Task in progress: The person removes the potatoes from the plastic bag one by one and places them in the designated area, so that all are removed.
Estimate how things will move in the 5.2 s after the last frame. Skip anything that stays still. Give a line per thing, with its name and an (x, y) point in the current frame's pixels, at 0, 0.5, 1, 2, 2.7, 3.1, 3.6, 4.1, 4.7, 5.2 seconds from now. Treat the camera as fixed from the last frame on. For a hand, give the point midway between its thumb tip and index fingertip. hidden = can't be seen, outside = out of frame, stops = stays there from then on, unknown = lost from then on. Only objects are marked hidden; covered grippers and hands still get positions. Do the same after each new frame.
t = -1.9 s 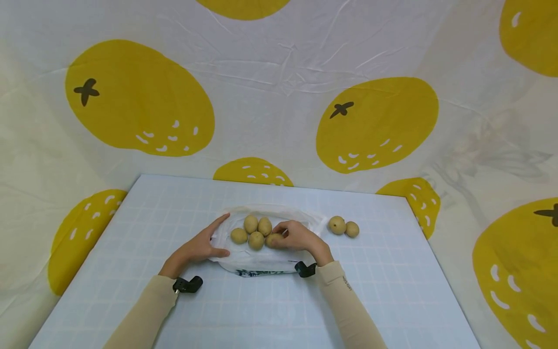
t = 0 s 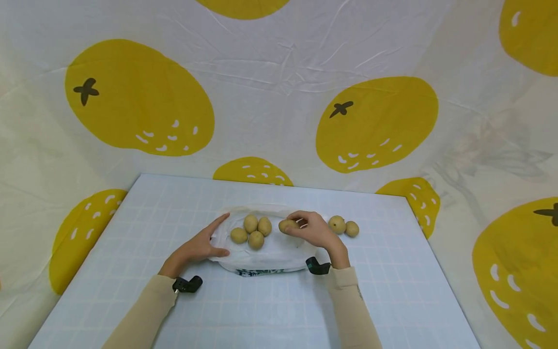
oblong yellow potato: (288, 227) (304, 222) (320, 222) (339, 223) (354, 223) (360, 223) (363, 226) (364, 226) (369, 226) (368, 228)
right hand: (285, 227) (303, 222) (319, 222) (340, 223) (356, 223) (363, 223) (366, 225) (367, 225) (372, 224) (372, 226)

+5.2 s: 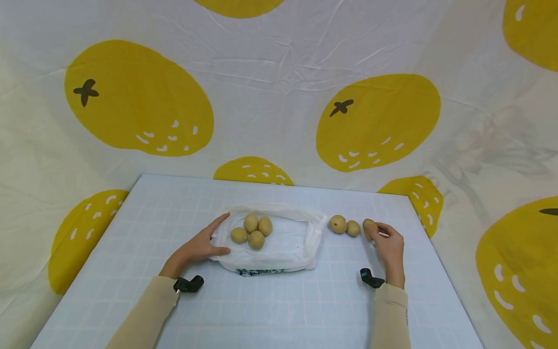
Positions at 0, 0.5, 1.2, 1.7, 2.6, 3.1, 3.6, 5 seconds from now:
right hand: (373, 226) (370, 227) (371, 227) (369, 227) (369, 227) (363, 217) (337, 209) (275, 211)

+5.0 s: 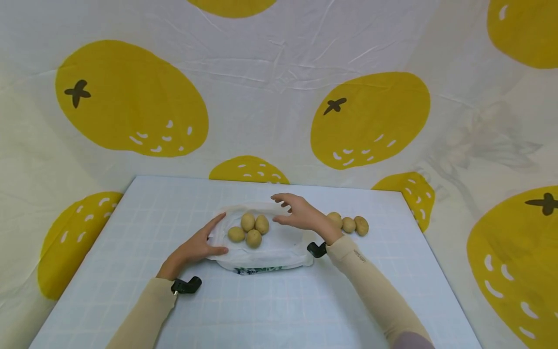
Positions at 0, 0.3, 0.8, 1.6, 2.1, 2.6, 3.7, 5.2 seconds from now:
oval yellow potato: (262, 225) (262, 225) (262, 225) (261, 224) (262, 224) (266, 222) (285, 217) (324, 223)
right hand: (271, 210) (263, 215) (260, 221) (259, 226) (259, 226) (263, 223) (283, 219) (323, 224)

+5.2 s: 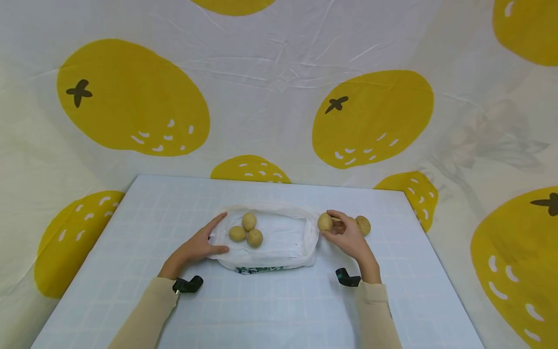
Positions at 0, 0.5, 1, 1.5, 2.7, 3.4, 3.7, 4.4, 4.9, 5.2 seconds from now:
oval yellow potato: (325, 223) (329, 233) (330, 240) stops
right hand: (324, 224) (328, 235) (330, 243) (334, 241) (336, 234) (312, 218) (297, 215) (271, 218) (263, 226) (259, 233)

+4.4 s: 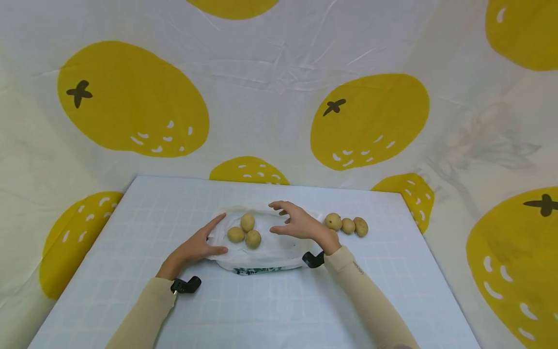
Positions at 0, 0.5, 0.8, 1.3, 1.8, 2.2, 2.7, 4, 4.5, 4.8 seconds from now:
round yellow potato: (253, 238) (253, 238) (253, 238) (253, 238) (252, 239) (252, 239) (258, 231) (283, 221) (297, 220) (306, 221)
right hand: (269, 219) (261, 227) (257, 233) (252, 237) (250, 240) (250, 239) (255, 232) (285, 224) (301, 225) (311, 225)

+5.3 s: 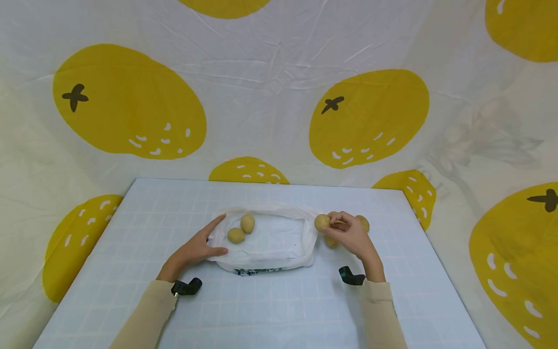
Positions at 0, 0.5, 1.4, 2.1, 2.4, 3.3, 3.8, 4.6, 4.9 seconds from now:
round yellow potato: (322, 223) (333, 226) (346, 235) stops
right hand: (328, 229) (339, 230) (352, 236) (351, 237) (349, 238) (352, 237) (343, 228) (294, 228) (280, 229)

